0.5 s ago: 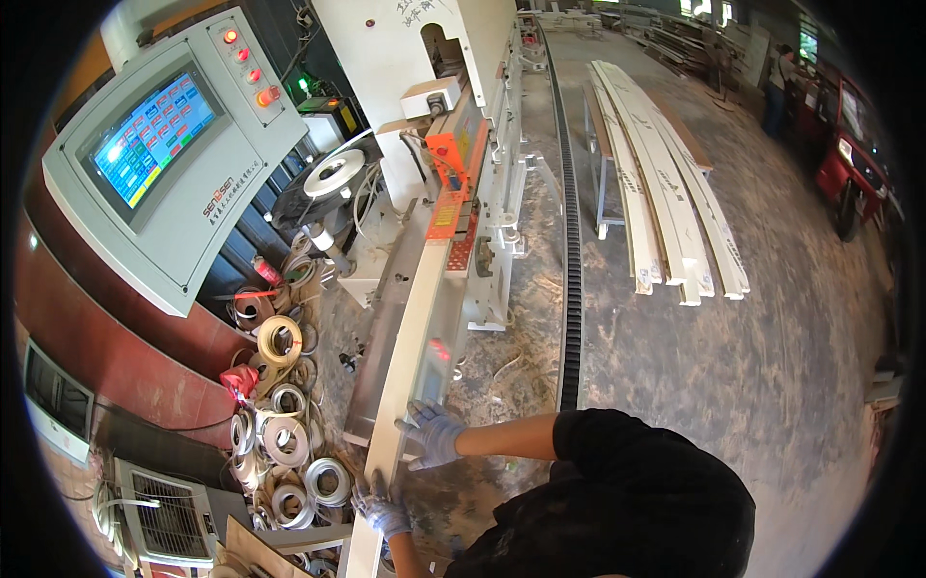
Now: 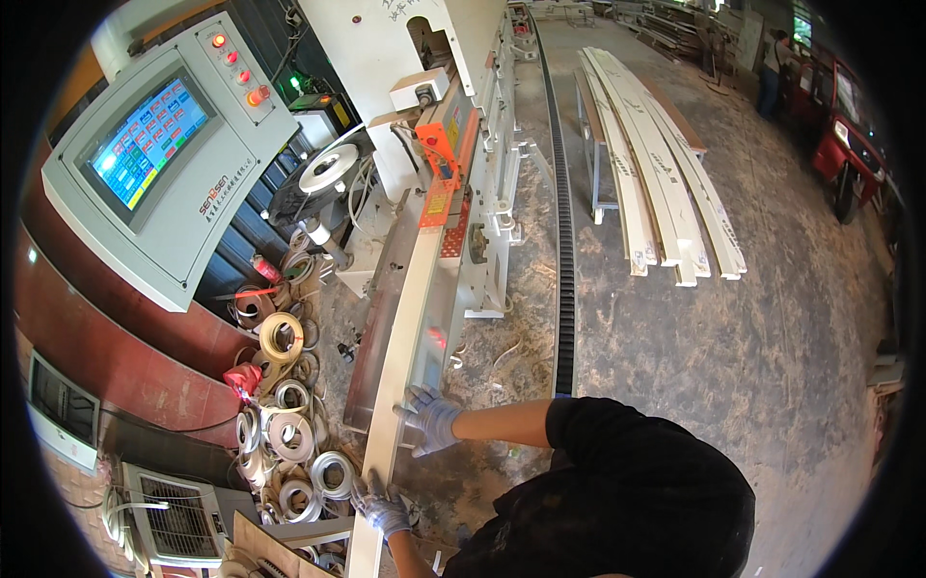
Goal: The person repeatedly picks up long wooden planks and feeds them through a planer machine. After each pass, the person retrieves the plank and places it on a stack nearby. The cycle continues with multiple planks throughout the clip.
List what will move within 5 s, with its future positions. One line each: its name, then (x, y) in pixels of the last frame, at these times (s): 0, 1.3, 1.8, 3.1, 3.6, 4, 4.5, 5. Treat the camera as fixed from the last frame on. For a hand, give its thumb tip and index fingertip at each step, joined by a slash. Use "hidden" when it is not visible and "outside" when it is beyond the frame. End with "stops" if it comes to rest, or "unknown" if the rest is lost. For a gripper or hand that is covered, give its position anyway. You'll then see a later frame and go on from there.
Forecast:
long cream wooden plank: (394, 380) (390, 393) (390, 401) (387, 427) (387, 417) (389, 402) (392, 372) (403, 321)
left hand: (396, 488)/(373, 471) (392, 485)/(371, 464) (392, 482)/(371, 463) (396, 481)/(373, 461) (399, 452)/(375, 434) (403, 426)/(378, 410) (402, 404)/(375, 398) (396, 389)/(368, 385)
right hand: (417, 453)/(400, 405) (418, 454)/(399, 404) (417, 453)/(397, 404) (419, 441)/(402, 390) (419, 433)/(408, 389) (539, 463)/(529, 450) (650, 414)/(647, 408) (666, 404)/(666, 399)

